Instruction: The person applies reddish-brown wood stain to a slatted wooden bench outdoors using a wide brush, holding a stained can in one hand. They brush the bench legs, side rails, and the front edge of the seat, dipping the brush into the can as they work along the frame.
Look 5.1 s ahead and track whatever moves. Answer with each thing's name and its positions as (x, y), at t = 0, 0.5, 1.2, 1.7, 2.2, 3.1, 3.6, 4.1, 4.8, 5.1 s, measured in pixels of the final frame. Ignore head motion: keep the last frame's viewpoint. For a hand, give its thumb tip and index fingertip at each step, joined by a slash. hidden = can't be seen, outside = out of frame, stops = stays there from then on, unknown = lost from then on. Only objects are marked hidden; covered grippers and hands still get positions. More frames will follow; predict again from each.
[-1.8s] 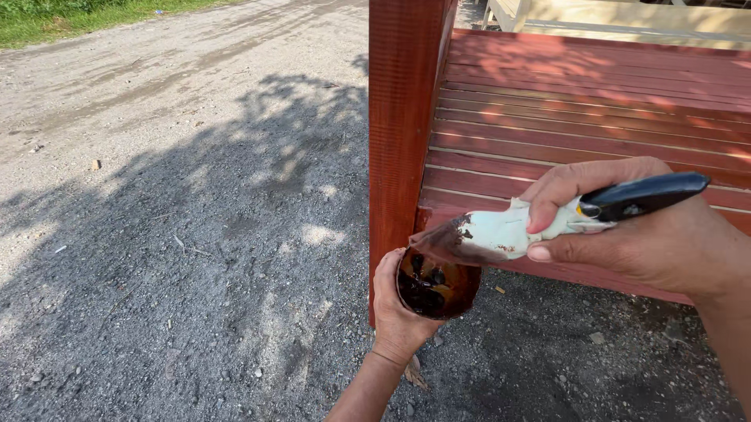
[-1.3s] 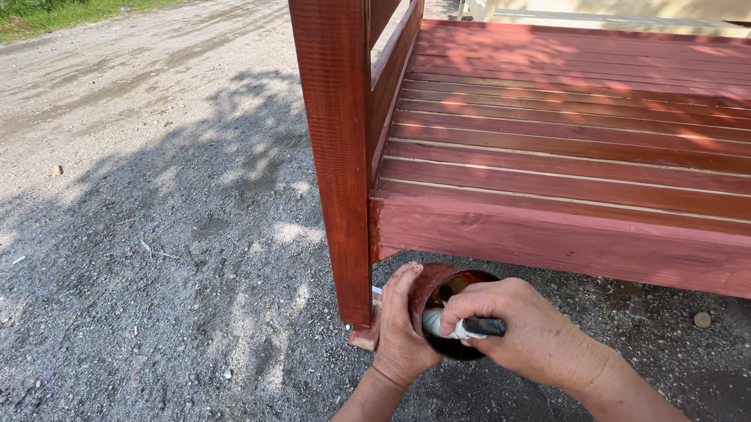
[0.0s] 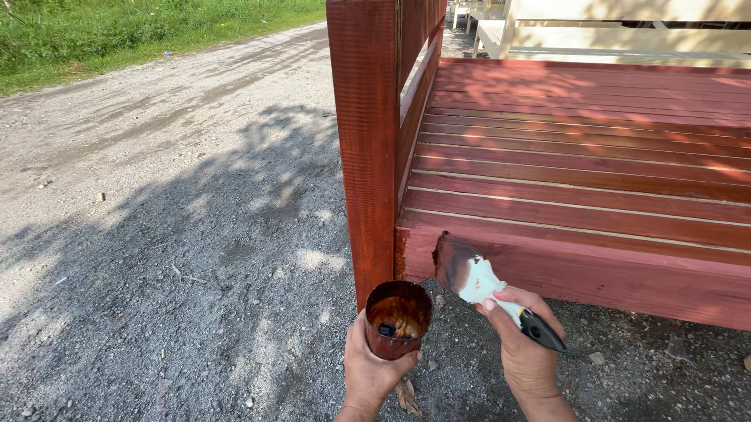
stained metal can: (398, 320) (392, 317) (580, 324) (557, 326) (432, 301) (360, 289) (362, 291) (348, 291) (395, 289) (453, 295)
wide white paintbrush with black handle: (489, 290) (472, 271) outside outside (615, 303) (427, 286) (537, 293) (431, 281) (485, 289) (625, 316)
left hand: (418, 355)/(371, 305) (414, 353)/(363, 300) (603, 374)/(548, 297) (583, 373)/(526, 296) (460, 336)/(404, 287) (388, 319)/(327, 285) (392, 321)/(331, 286) (377, 321)/(313, 288) (420, 324)/(362, 281) (476, 332)/(414, 281)
right hand: (490, 308)/(500, 297) (464, 287)/(471, 279) outside outside (587, 314)/(599, 308) (422, 305)/(424, 297) (519, 307)/(525, 301) (421, 301)/(430, 300) (478, 305)/(482, 300) (615, 333)/(628, 330)

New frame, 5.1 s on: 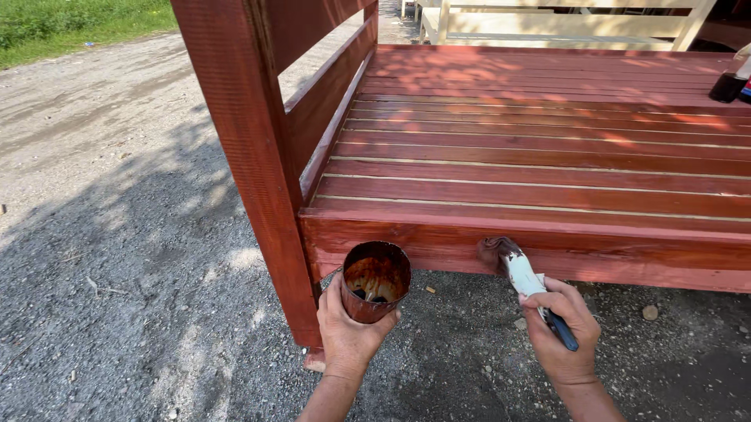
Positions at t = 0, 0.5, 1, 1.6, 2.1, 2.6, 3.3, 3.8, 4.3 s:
stained metal can: (374, 281) (433, 286) (391, 284) (288, 296) (334, 298) (395, 333) (404, 346) (399, 346) (398, 344)
wide white paintbrush with black handle: (527, 285) (737, 303) (679, 267) (340, 261) (528, 255) (413, 330) (405, 356) (405, 341) (402, 350)
left hand: (397, 315)/(336, 271) (453, 323)/(396, 270) (415, 317)/(353, 276) (315, 323)/(253, 297) (363, 330)/(300, 286) (405, 358)/(356, 294) (404, 375)/(375, 303) (405, 370)/(365, 301) (399, 382)/(369, 309)
right hand: (520, 302)/(529, 298) (726, 304)/(735, 312) (656, 272)/(669, 274) (334, 284)/(336, 277) (522, 264)/(530, 266) (424, 348)/(419, 335) (398, 377)/(384, 355) (395, 365)/(384, 339) (398, 372)/(380, 349)

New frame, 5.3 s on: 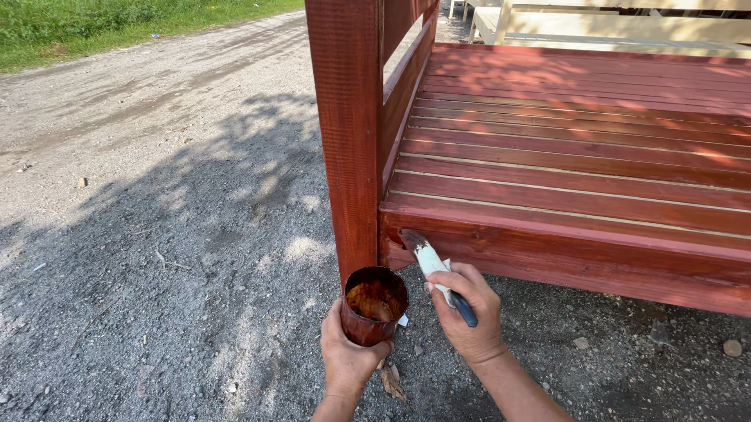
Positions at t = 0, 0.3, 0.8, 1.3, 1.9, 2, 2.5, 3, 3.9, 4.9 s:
stained metal can: (374, 306) (423, 314) (481, 313) (435, 303) (353, 294) (346, 293) (345, 296) (375, 295) (381, 293) (342, 294)
wide white paintbrush with black handle: (437, 272) (618, 299) outside (656, 305) (430, 283) (407, 281) (469, 288) (488, 286) (612, 301) (406, 303)
left hand: (391, 344)/(339, 296) (436, 357)/(386, 297) (494, 359)/(445, 290) (454, 347)/(400, 290) (376, 331)/(322, 291) (367, 332)/(313, 291) (369, 331)/(314, 291) (397, 334)/(341, 284) (404, 329)/(349, 288) (366, 329)/(311, 293)
right hand: (432, 287)/(433, 274) (614, 313)/(629, 304) outside (626, 307)/(640, 308) (418, 303)/(420, 294) (399, 300)/(402, 292) (458, 307)/(462, 299) (483, 302)/(486, 293) (599, 309)/(604, 307) (411, 332)/(406, 327)

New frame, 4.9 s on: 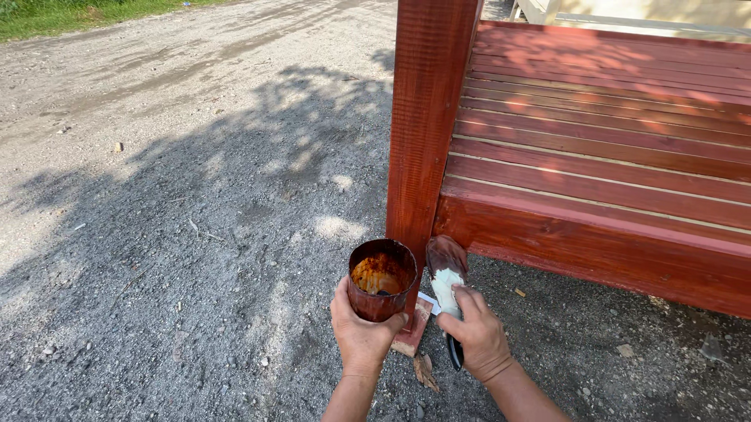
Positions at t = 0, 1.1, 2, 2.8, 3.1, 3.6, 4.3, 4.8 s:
stained metal can: (381, 279) (385, 274) (380, 275) (392, 274) (387, 278) (397, 279) (483, 292) (523, 299)
wide white paintbrush with black handle: (447, 294) (453, 288) (469, 270) (475, 253) (450, 313) (479, 238) (650, 225) outside
left hand: (404, 317)/(349, 276) (408, 313)/(347, 268) (402, 313)/(344, 271) (412, 312)/(358, 269) (413, 318)/(353, 272) (420, 315)/(365, 271) (498, 336)/(443, 269) (536, 349)/(482, 277)
right hand: (450, 324)/(446, 319) (447, 303)/(450, 295) (463, 278)/(472, 275) (466, 269)/(478, 271) (442, 330)/(447, 325) (470, 251)/(482, 247) (650, 218)/(667, 210) outside

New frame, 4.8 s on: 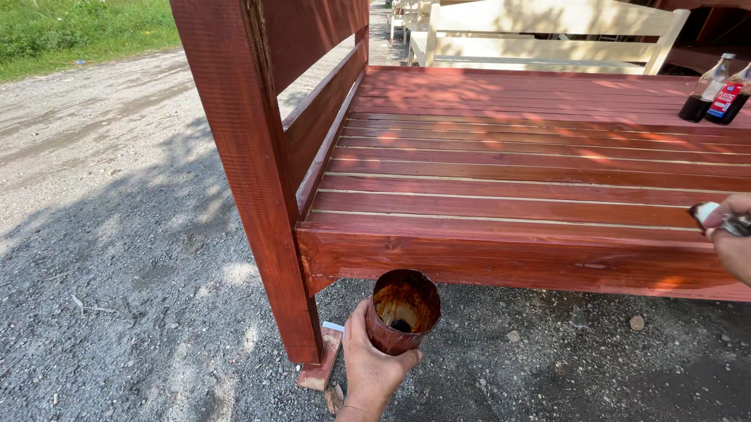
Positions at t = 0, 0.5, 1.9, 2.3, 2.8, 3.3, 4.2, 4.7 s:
stained metal can: (402, 311) (364, 320) (461, 330) (467, 350) (463, 365) (456, 355) (472, 332) (474, 328)
wide white paintbrush with black handle: (713, 217) (386, 241) (667, 252) (538, 339) (476, 387) (496, 357) (618, 312) (609, 312)
left hand: (418, 355)/(366, 298) (384, 359)/(325, 311) (478, 374)/(425, 312) (483, 384)/(435, 310) (471, 394)/(437, 325) (471, 407)/(437, 330) (493, 381)/(454, 313) (496, 377)/(456, 308)
right hand: (674, 233)/(678, 223) (386, 247)/(376, 248) (667, 267)/(667, 258) (548, 361)/(558, 352) (468, 405)/(468, 393) (509, 380)/(512, 377) (634, 351)/(625, 339) (606, 341)/(606, 329)

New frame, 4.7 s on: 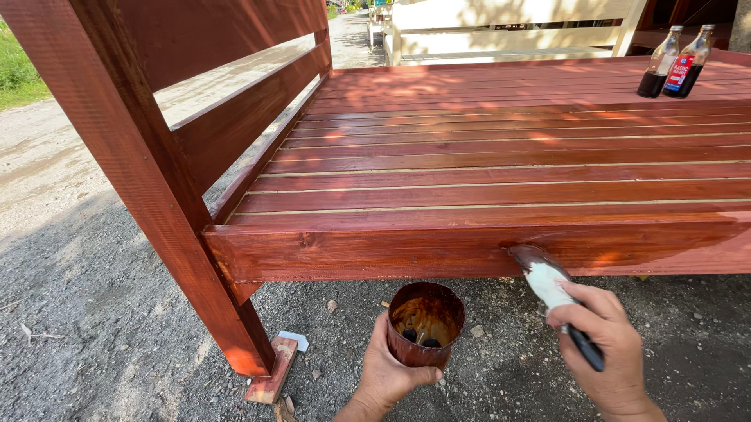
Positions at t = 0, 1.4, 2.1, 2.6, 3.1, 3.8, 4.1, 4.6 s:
stained metal can: (424, 325) (410, 325) (411, 318) (423, 310) (428, 308) (375, 306) (323, 303) (300, 290)
wide white paintbrush with black handle: (554, 295) (695, 286) (619, 275) (628, 269) (670, 270) (475, 302) (409, 310) (451, 289)
left hand: (445, 375)/(407, 305) (430, 373)/(395, 309) (431, 367)/(395, 302) (445, 359)/(408, 293) (448, 357)/(410, 292) (396, 354)/(363, 293) (349, 348)/(311, 294) (326, 330)/(281, 282)
right hand: (554, 327)/(551, 314) (683, 290)/(693, 301) (616, 303)/(611, 291) (613, 279)/(619, 283) (655, 280)/(667, 290) (452, 312)/(461, 315) (403, 329)/(407, 327) (441, 304)/(446, 300)

